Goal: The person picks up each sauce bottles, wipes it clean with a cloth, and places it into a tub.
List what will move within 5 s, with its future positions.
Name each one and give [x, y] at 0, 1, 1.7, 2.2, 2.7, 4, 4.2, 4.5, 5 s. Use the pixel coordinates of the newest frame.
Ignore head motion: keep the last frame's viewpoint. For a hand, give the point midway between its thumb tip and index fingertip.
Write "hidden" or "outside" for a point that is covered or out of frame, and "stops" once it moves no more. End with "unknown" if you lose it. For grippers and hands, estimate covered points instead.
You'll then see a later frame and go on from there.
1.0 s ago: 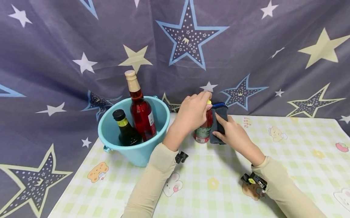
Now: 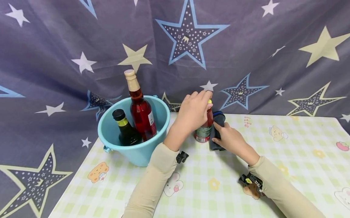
folded dark gray cloth with blue trim: [217, 131] [233, 100] [219, 112] [218, 113] [219, 115] [220, 120] [220, 120] [220, 122] [219, 131]
right hand: [208, 130] [228, 97] [209, 110] [207, 112] [207, 113] [210, 119] [210, 120] [210, 120] [208, 127]

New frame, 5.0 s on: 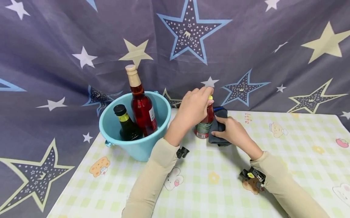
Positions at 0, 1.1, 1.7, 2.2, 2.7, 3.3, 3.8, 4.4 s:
red sauce bottle with yellow cap: [205, 121] [207, 122] [207, 122] [210, 124] [206, 112] [180, 88] [160, 92] [157, 115]
left hand: [208, 98] [208, 96] [208, 97] [209, 97] [202, 80] [173, 41] [156, 55] [157, 91]

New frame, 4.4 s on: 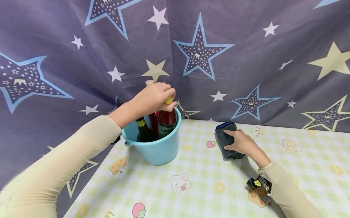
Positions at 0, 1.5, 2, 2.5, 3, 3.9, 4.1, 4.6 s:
red sauce bottle with yellow cap: [167, 119] [162, 129] [163, 130] [160, 129] [156, 130] stops
folded dark gray cloth with blue trim: [227, 140] [227, 141] [227, 141] [227, 141] [225, 141] [238, 134] [240, 136] [242, 142]
left hand: [169, 101] [160, 121] [163, 122] [163, 118] [169, 112] [167, 98] [173, 100] [193, 123]
right hand: [219, 139] [218, 139] [218, 140] [217, 141] [217, 140] [229, 129] [231, 132] [233, 137]

